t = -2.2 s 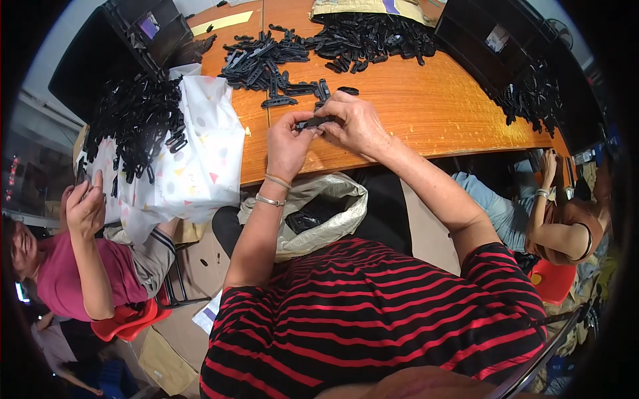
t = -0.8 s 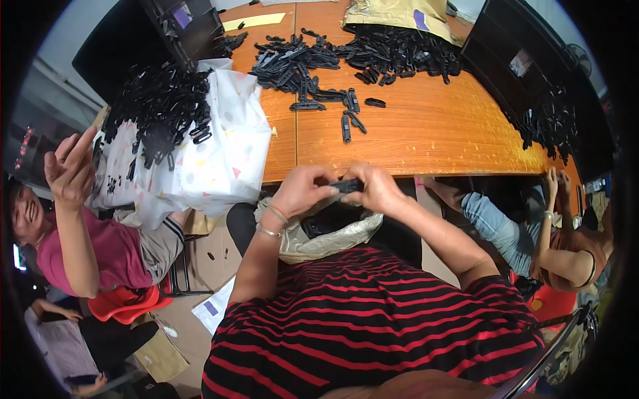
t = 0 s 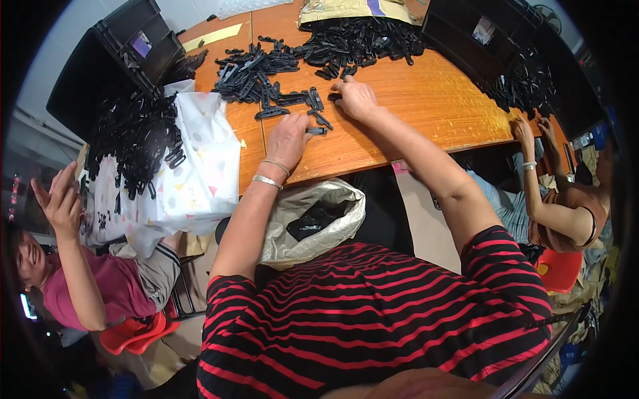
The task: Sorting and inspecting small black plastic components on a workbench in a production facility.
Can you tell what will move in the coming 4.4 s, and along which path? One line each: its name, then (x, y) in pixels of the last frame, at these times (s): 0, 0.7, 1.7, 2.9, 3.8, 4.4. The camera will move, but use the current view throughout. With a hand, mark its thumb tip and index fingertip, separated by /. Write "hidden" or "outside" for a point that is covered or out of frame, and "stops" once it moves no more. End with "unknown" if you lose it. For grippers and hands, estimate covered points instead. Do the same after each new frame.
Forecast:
short black plastic clip lever: (336, 97) hidden (314, 135) hidden hidden hidden
long black plastic clip base: (321, 120) (321, 120) (321, 120) (321, 120) (307, 123) (311, 132)
short black plastic clip lever: hidden hidden hidden hidden (353, 101) (350, 116)
left hand: (307, 134)/(307, 128) (312, 136)/(308, 126) (318, 141)/(313, 126) (310, 184)/(309, 175) (311, 129)/(307, 119) (312, 133)/(309, 123)
right hand: (338, 98)/(338, 89) (322, 133)/(320, 119) (315, 145)/(320, 130) (330, 195)/(332, 182) (353, 108)/(357, 98) (351, 123)/(353, 114)

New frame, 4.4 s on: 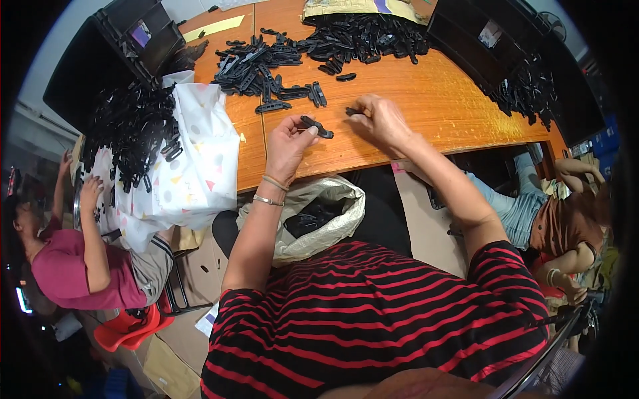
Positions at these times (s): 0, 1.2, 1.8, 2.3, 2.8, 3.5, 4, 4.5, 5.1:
short black plastic clip lever: (354, 112) (317, 133) hidden hidden hidden hidden hidden hidden hidden
long black plastic clip base: (273, 106) (273, 106) (273, 106) (277, 107) (294, 113) (304, 117) (306, 131) hidden hidden
short black plastic clip lever: (345, 77) (345, 77) (345, 77) (345, 77) (350, 91) (314, 115) (310, 127) hidden hidden
left hand: (315, 127)/(313, 117) (317, 138)/(312, 126) (300, 158)/(295, 149) (272, 116)/(269, 108) (298, 117)/(295, 106) (316, 123)/(307, 111) (318, 133)/(314, 124) (304, 140)/(303, 133) (277, 113)/(278, 105)
right hand: (355, 119)/(358, 110) (315, 145)/(322, 125) (317, 195)/(325, 180) (345, 83)/(346, 80) (349, 97)/(353, 91) (320, 121)/(318, 110) (317, 139)/(321, 119) (311, 159)/(323, 151) (332, 94)/(336, 90)

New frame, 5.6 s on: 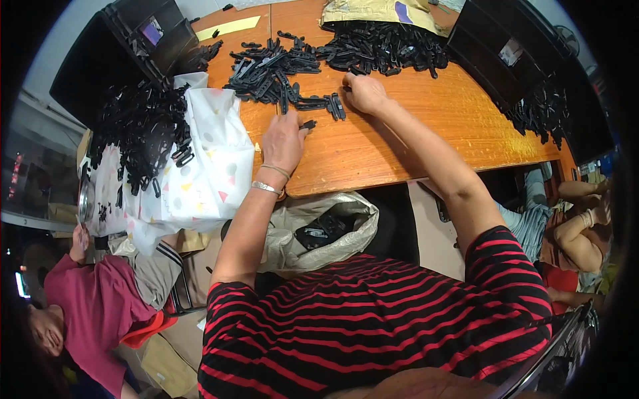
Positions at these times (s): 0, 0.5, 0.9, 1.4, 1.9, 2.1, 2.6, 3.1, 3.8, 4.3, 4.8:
long black plastic clip base: (305, 126) (335, 137) (333, 137) (333, 142) (331, 141) (334, 141) (328, 149) hidden hidden hidden hidden
short black plastic clip lever: (348, 88) (340, 129) (345, 134) (343, 135) (338, 138) (338, 140) (331, 144) hidden hidden hidden hidden
long black plastic clip base: hidden hidden hidden hidden hidden hidden hidden hidden (321, 126) (321, 125) (333, 133)
short black plastic clip lever: hidden hidden hidden hidden hidden hidden hidden hidden hidden (358, 98) (344, 128)
left hand: (304, 130)/(298, 124) (339, 137)/(331, 123) (333, 138)/(333, 131) (335, 143)/(330, 132) (336, 145)/(330, 131) (336, 146)/(330, 131) (334, 150)/(331, 142) (309, 117)/(308, 105) (316, 124)/(311, 120) (325, 128)/(322, 118) (339, 136)/(335, 122)
right hand: (348, 89)/(350, 83) (344, 133)/(344, 125) (345, 140)/(348, 133) (345, 140)/(346, 131) (342, 146)/(343, 135) (340, 147)/(343, 135) (328, 158)/(339, 145) (334, 220)/(338, 202) (352, 76)/(355, 71) (352, 99)/(356, 93) (346, 137)/(349, 127)

